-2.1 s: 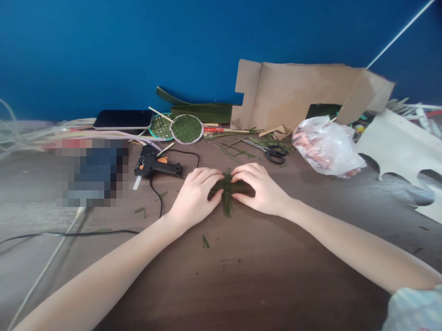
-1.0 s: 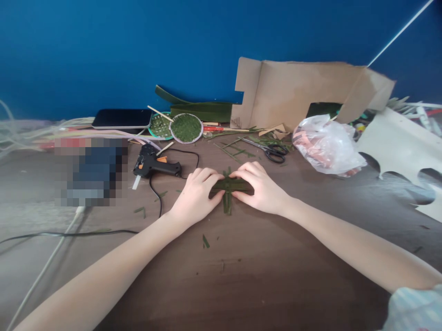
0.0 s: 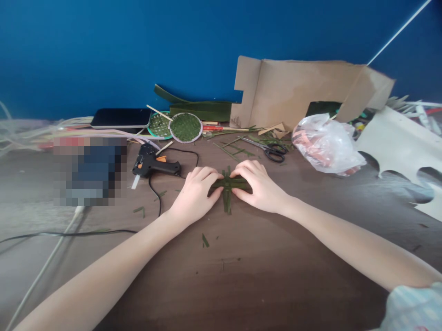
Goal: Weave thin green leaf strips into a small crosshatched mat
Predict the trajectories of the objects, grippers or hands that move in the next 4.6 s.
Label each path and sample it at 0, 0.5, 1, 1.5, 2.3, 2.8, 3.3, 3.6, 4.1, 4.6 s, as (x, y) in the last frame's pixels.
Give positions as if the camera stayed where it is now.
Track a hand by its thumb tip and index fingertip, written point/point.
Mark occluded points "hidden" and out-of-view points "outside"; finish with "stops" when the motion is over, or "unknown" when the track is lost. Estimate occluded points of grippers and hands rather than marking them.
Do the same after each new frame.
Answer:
left hand: (219, 186)/(223, 181) (219, 186)/(223, 181) (219, 184)/(222, 181) (210, 181)/(220, 179) (216, 187)/(220, 179) (216, 187)/(221, 179) (218, 192)/(233, 189) (224, 199)/(235, 193) (221, 198)/(230, 197) (224, 196)/(232, 195)
right hand: (234, 189)/(232, 182) (234, 187)/(233, 181) (234, 185)/(233, 181) (243, 178)/(235, 178) (235, 184)/(234, 181) (235, 184)/(232, 179) (255, 163)/(247, 163) (254, 162)/(245, 160) (247, 168)/(233, 167) (250, 163)/(238, 160)

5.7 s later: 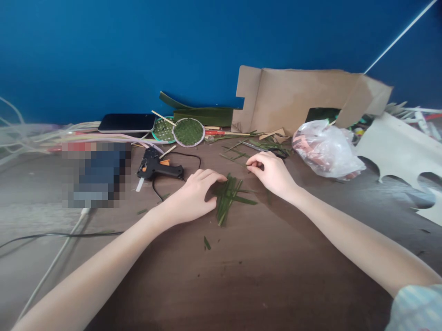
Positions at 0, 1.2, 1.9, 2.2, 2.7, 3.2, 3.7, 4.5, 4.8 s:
thin green leaf strip: (234, 163) (229, 163) (223, 178) (223, 177) (237, 157) (239, 164) (229, 160) (219, 167) (219, 167)
left hand: (213, 195)/(226, 184) (225, 201)/(228, 187) (225, 201)/(223, 190) (225, 200)/(223, 191) (244, 228)/(247, 203) (245, 233)/(244, 202) (213, 190)/(224, 193) (212, 196)/(223, 199) (212, 195)/(222, 200)
right hand: (249, 167)/(249, 169) (250, 166)/(248, 167) (244, 182)/(244, 183) (246, 182)/(245, 182) (254, 175)/(247, 179) (245, 183)/(252, 186) (243, 183)/(235, 181) (229, 200)/(226, 187) (230, 200)/(227, 188)

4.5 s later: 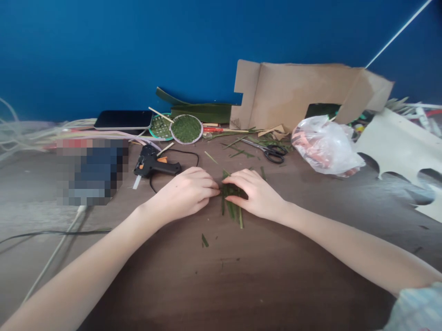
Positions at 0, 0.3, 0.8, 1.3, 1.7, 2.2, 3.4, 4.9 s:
thin green leaf strip: (217, 164) (217, 164) (217, 164) (217, 164) (216, 165) (217, 164) (219, 167) (229, 156)
left hand: (209, 193)/(221, 197) (209, 192)/(220, 197) (211, 190)/(218, 197) (212, 190)/(216, 185) (215, 192)/(218, 187) (210, 187)/(216, 185) (225, 197)/(226, 190) (228, 190)/(221, 169)
right hand: (227, 197)/(224, 185) (228, 197)/(225, 185) (228, 197)/(225, 186) (227, 197)/(225, 186) (228, 196)/(222, 185) (228, 197)/(224, 185) (229, 196)/(227, 186) (251, 164)/(245, 161)

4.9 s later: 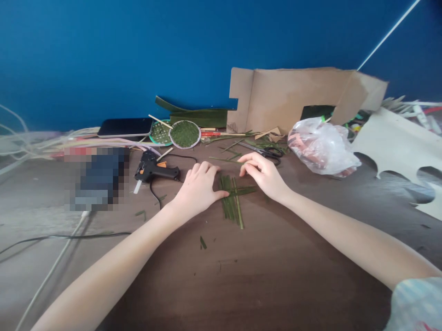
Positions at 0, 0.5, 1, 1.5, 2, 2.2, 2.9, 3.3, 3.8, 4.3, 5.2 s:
thin green leaf strip: (225, 160) (224, 163) (223, 166) (222, 166) (234, 155) (227, 161) (230, 172) (230, 165) (229, 165) (230, 171) (227, 181)
right hand: (247, 167)/(241, 164) (244, 166)/(236, 163) (243, 171)/(237, 168) (238, 178)/(230, 171) (245, 166)/(233, 159) (244, 168)/(233, 165) (241, 171)/(242, 173) (246, 164)/(247, 167) (246, 165)/(247, 168) (244, 168)/(246, 172) (236, 180)/(243, 182)

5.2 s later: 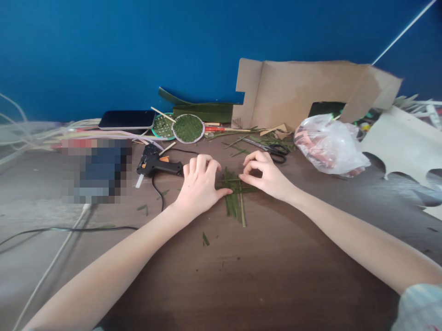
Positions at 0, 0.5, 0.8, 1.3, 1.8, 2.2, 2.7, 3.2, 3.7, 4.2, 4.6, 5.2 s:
left hand: (227, 190)/(217, 171) (228, 190)/(219, 181) (228, 190)/(219, 182) (227, 191)/(225, 185) (229, 190)/(226, 186) (229, 190)/(226, 186) (229, 191)/(225, 189) (229, 189)/(223, 189) (229, 189)/(224, 188) (227, 189)/(225, 184) (229, 188)/(228, 188) (230, 190)/(234, 183)
right hand: (240, 176)/(247, 179) (237, 182)/(245, 184) (236, 183)/(245, 184) (237, 182)/(245, 184) (237, 181)/(246, 183) (237, 181)/(246, 183) (236, 179)/(249, 183) (235, 175)/(250, 181) (236, 177)/(233, 177) (237, 177)/(235, 178) (237, 177)/(234, 178) (240, 177)/(232, 175)

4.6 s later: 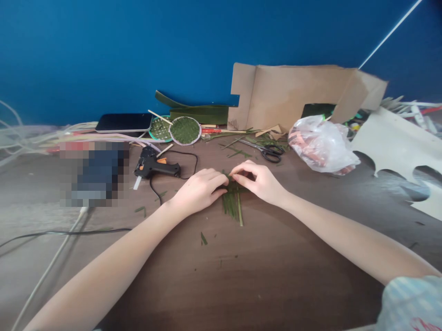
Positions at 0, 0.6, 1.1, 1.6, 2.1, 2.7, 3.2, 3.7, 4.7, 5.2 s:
right hand: (234, 177)/(231, 178) (236, 177)/(229, 175) (231, 182)/(232, 178) (232, 183)/(230, 176) (232, 183)/(231, 177) (232, 184)/(230, 177) (232, 184)/(230, 178) (232, 183)/(231, 177) (235, 182)/(239, 180) (238, 178)/(235, 169)

